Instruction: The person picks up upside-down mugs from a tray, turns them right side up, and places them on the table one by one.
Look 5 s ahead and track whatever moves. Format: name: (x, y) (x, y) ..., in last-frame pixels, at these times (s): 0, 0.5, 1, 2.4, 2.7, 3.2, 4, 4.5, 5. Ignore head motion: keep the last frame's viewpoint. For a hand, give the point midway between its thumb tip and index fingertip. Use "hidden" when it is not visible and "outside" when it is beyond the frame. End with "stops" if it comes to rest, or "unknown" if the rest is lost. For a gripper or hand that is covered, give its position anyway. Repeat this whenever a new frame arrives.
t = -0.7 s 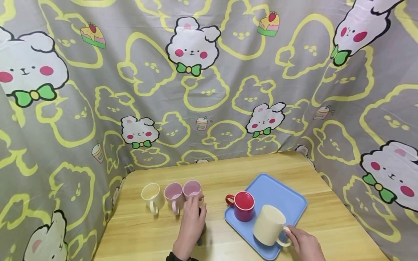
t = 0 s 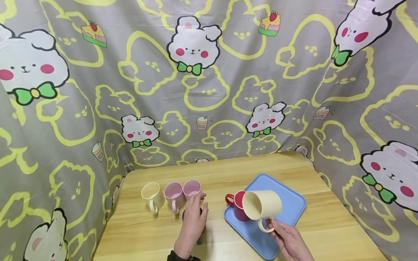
large cream mug: (263, 206) (258, 198) (260, 197) (216, 195) (188, 196) (157, 220) (169, 223) stops
left hand: (210, 200) (235, 207) (258, 217) (227, 217) (199, 217) (169, 238) (177, 239) (179, 239) (172, 223)
right hand: (274, 223) (264, 219) (262, 219) (265, 216) (278, 217) (278, 218) (277, 218) (270, 219) (269, 221)

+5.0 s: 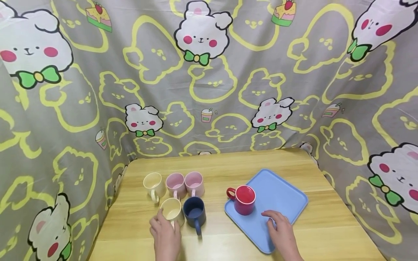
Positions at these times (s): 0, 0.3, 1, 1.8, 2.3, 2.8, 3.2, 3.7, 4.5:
red mug with white inside: (245, 199) (245, 199) (245, 199) (249, 205) (246, 201) (244, 196) (249, 198) (249, 196) (252, 195)
left hand: (174, 215) (214, 198) (238, 194) (242, 206) (239, 207) (244, 211) (248, 214) (251, 212) (253, 213)
right hand: (271, 218) (269, 218) (267, 220) (265, 224) (265, 225) (262, 221) (258, 214) (258, 211) (252, 213)

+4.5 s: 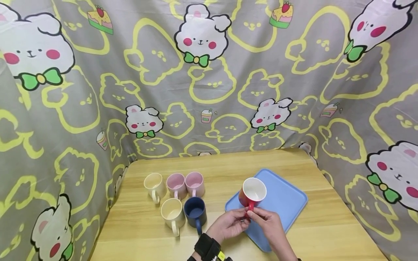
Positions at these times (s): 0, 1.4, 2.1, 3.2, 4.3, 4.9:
red mug with white inside: (252, 194) (236, 204) (195, 232) (143, 240) (152, 220) (151, 213)
left hand: (253, 212) (204, 194) (169, 195) (108, 215) (115, 214) (119, 213)
right hand: (253, 212) (239, 227) (207, 256) outside (148, 241) (149, 234)

